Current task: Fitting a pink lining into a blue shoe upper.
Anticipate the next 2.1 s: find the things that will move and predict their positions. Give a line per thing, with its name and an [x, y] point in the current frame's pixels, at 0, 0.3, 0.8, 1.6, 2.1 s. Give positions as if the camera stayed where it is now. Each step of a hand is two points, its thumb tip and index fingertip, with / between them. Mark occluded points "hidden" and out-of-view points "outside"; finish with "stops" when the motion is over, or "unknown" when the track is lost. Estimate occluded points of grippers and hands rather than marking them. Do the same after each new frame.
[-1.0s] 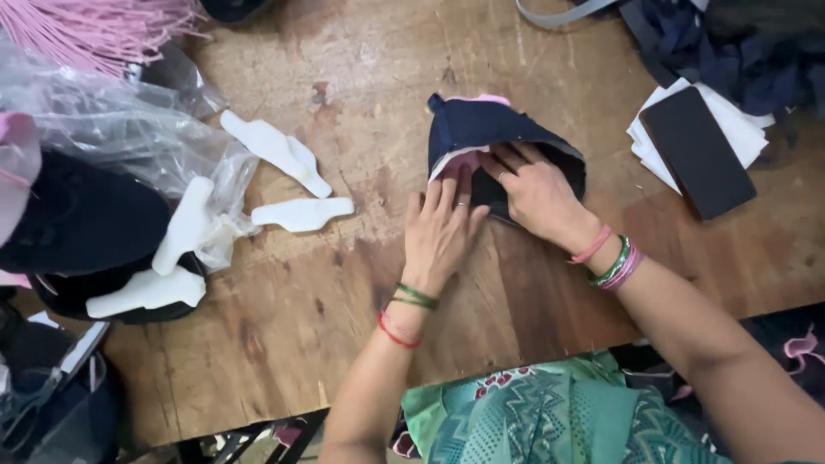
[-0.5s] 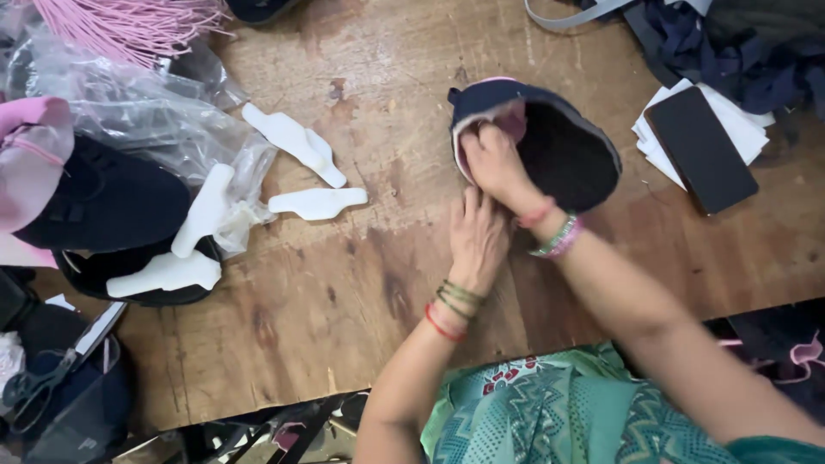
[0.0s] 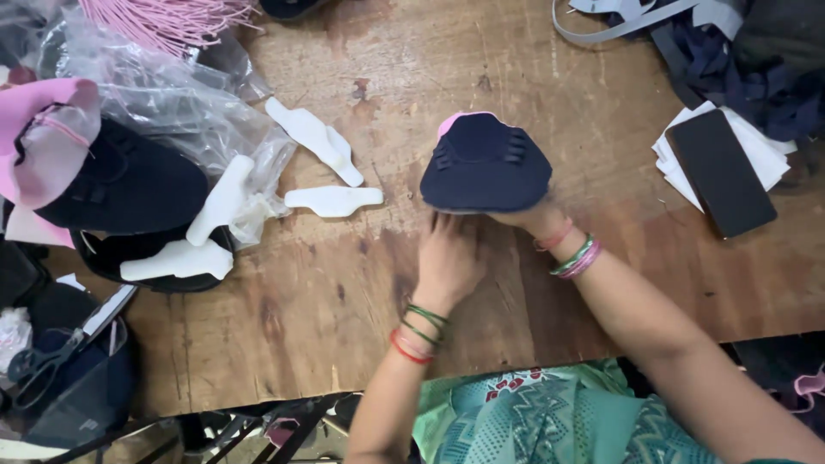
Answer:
navy blue shoe upper with pink lining: [486, 165] [419, 152] [425, 155] [432, 141] [437, 142]
left hand: [488, 234]/[472, 220] [440, 172]/[441, 166] [447, 165]/[446, 154] [443, 158]/[440, 160] [438, 185]/[442, 168]
right hand: [471, 201]/[468, 174] [455, 186]/[453, 177] [471, 167]/[458, 161] [474, 164]/[468, 157] [460, 146]/[450, 130]

